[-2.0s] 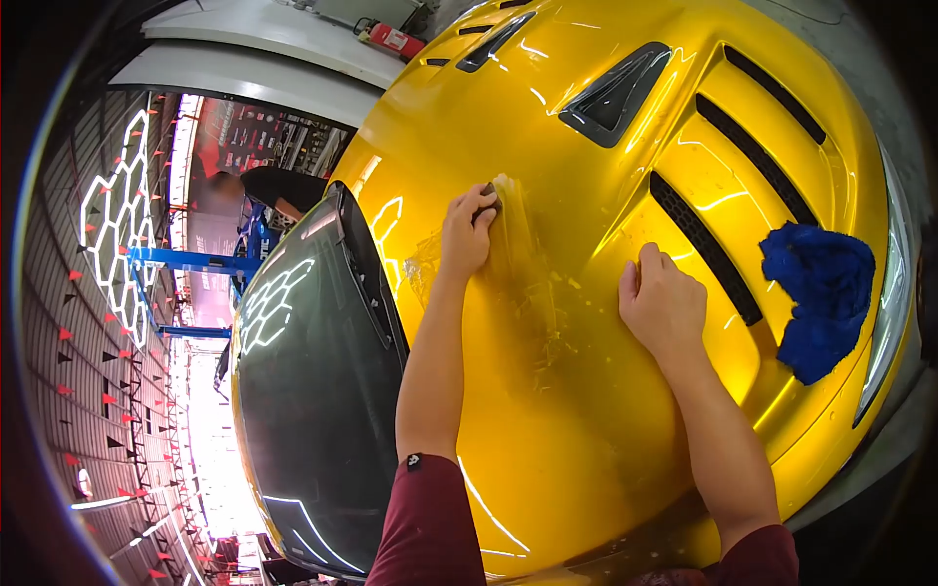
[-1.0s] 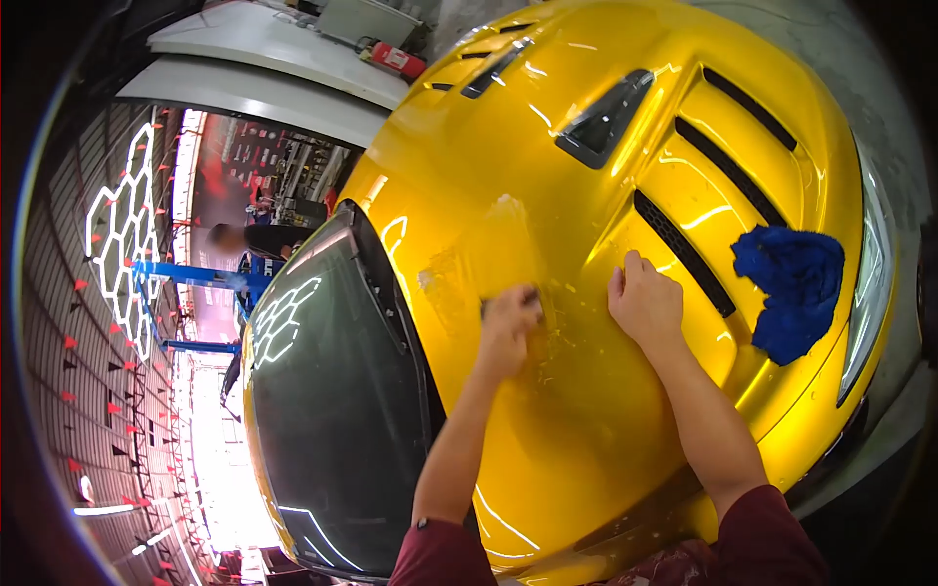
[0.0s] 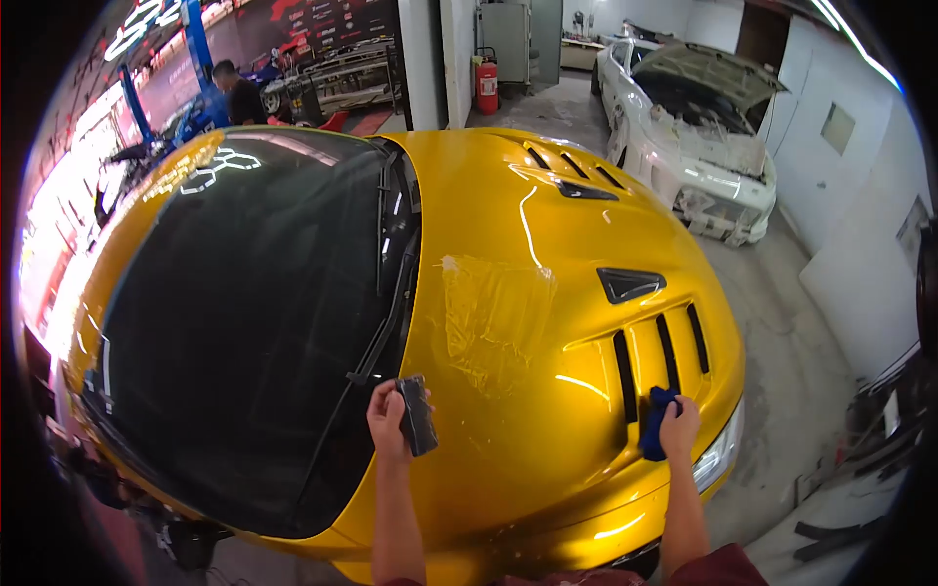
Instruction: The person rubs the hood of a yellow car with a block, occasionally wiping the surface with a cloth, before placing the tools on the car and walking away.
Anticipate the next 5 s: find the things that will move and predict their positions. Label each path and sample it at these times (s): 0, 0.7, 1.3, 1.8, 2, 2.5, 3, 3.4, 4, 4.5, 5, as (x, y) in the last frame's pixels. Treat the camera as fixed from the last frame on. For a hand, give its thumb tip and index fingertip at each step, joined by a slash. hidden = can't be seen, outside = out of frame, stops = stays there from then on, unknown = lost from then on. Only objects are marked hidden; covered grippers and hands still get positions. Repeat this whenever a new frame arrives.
dark rectangular sanding block: (418, 415) (406, 336) (405, 337) (407, 336) (405, 336) stops
blue microfiber cloth: (658, 422) (548, 335) (496, 283) (465, 294) (459, 316) (522, 409) (552, 361) (514, 380) (457, 393) (478, 276) (548, 321)
left hand: (395, 390)/(400, 380) (386, 318)/(398, 317) (386, 319)/(399, 317) (386, 318)/(398, 315) (384, 319)/(395, 315) (377, 319)/(389, 315) (374, 318)/(386, 316) (375, 319)/(387, 315) (367, 319)/(380, 315) (368, 321)/(382, 316) (375, 319)/(388, 316)
right hand: (673, 404)/(678, 398) (545, 308)/(568, 290) (474, 268)/(476, 242) (442, 287)/(432, 261) (442, 311)/(422, 286) (523, 386)/(514, 382) (545, 365)/(559, 321) (511, 360)/(512, 355) (458, 418)/(446, 394) (474, 284)/(474, 262) (537, 332)/(549, 307)

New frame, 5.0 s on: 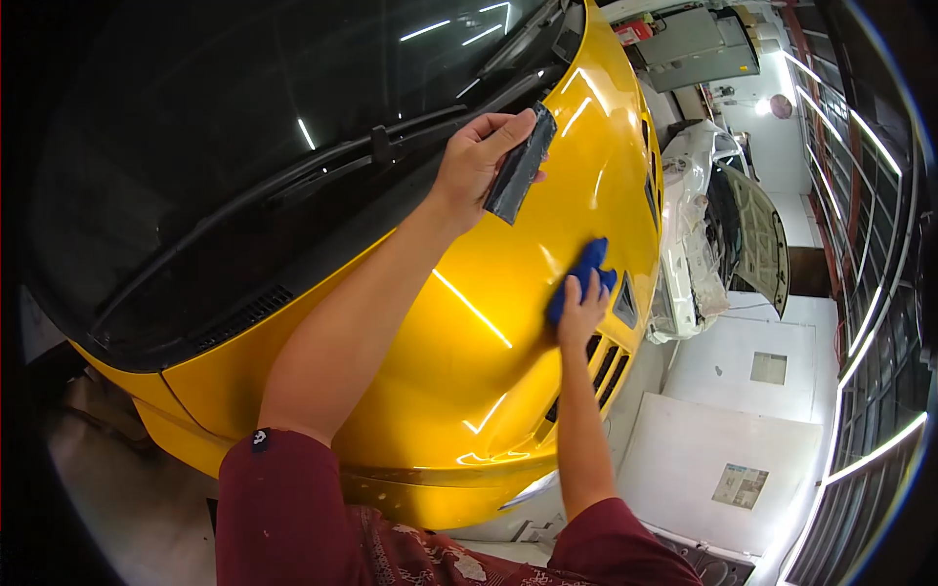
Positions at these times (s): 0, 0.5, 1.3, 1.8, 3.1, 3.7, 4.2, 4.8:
dark rectangular sanding block: (520, 163) (520, 168) (524, 170) (525, 172) (439, 567) (519, 561) (549, 495) (538, 479)
blue microfiber cloth: (582, 281) (506, 213) (524, 328) (593, 193) (535, 494) (523, 465) stops
left hand: (521, 114)/(528, 128) (523, 116)/(536, 131) (525, 126)/(539, 137) (530, 125)/(537, 137) (443, 576)/(448, 554) (525, 557)/(529, 534) (476, 567)/(476, 556) (385, 563)/(367, 546)
right hand: (568, 281)/(593, 271) (506, 220)/(533, 191) (510, 347)/(538, 321) (577, 183)/(599, 176) (559, 521)/(567, 511) (510, 582)/(532, 552) (543, 501)/(558, 486) (458, 548)/(454, 540)

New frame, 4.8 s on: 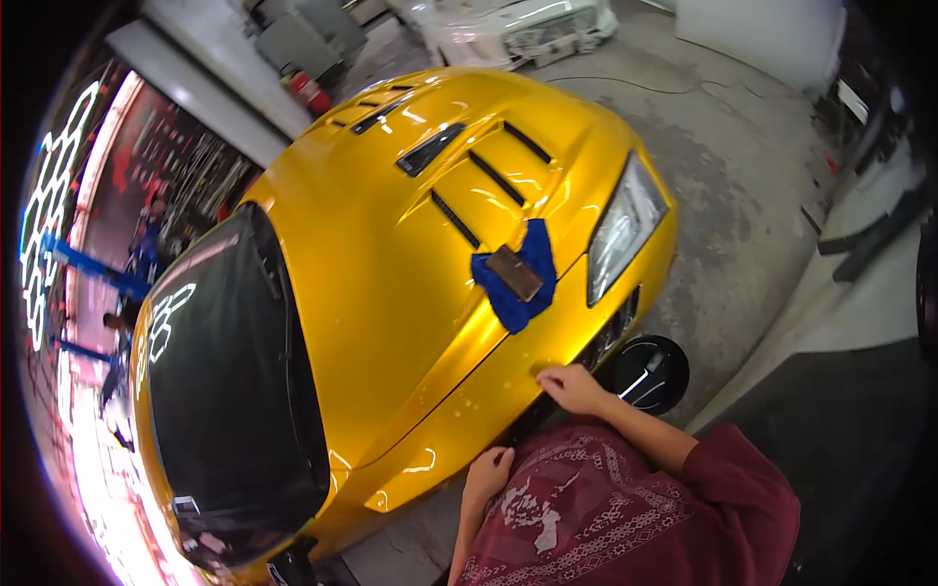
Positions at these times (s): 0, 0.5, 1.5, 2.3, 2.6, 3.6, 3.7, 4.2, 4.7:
left hand: (513, 452)/(508, 451) (503, 480)/(501, 486) (503, 493)/(506, 497) (538, 456)/(536, 462) (543, 440)/(541, 447) (700, 288)/(691, 303) (710, 275)/(701, 290) (728, 222)/(722, 234) (713, 145)/(715, 155)
right hand: (545, 383)/(540, 381) (582, 392)/(581, 386) (591, 433)/(596, 433) (664, 425)/(669, 428) (689, 410)/(693, 416) (774, 278)/(772, 281) (778, 266)/(776, 269) (778, 176)/(777, 181) (792, 168)/(794, 172)

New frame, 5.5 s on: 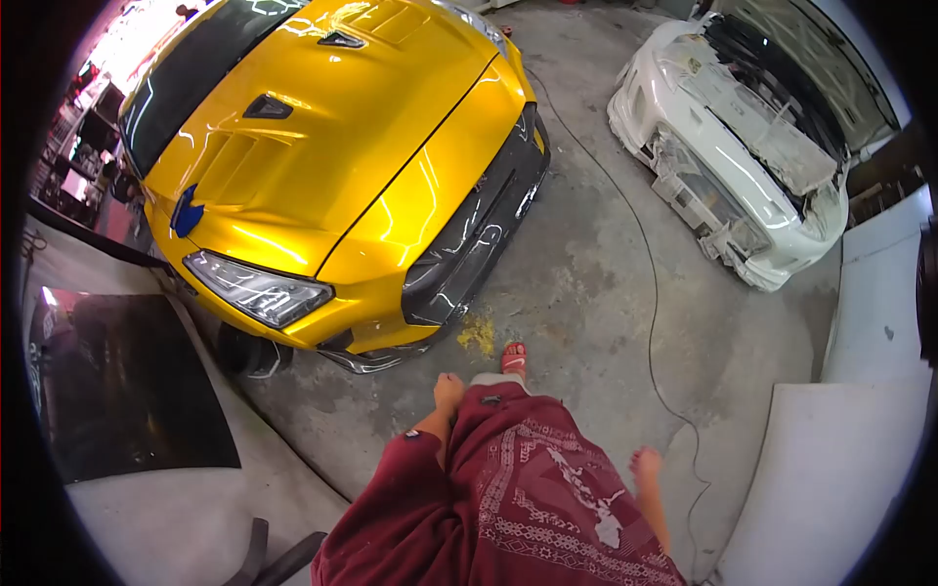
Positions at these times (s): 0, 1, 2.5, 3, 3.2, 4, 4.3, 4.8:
left hand: (453, 374)/(450, 380) (500, 342)/(496, 350) (356, 384)/(357, 378) (276, 381)/(279, 384) (278, 385)/(282, 387) (281, 422)/(280, 410) (300, 414)/(284, 391) (308, 412)/(293, 389)
right hand: (639, 449)/(636, 451) (643, 258)/(643, 263) (431, 505)/(434, 505) (356, 449)/(367, 451) (335, 435)/(347, 440) (304, 424)/(332, 442) (325, 417)/(354, 438) (332, 417)/(356, 431)

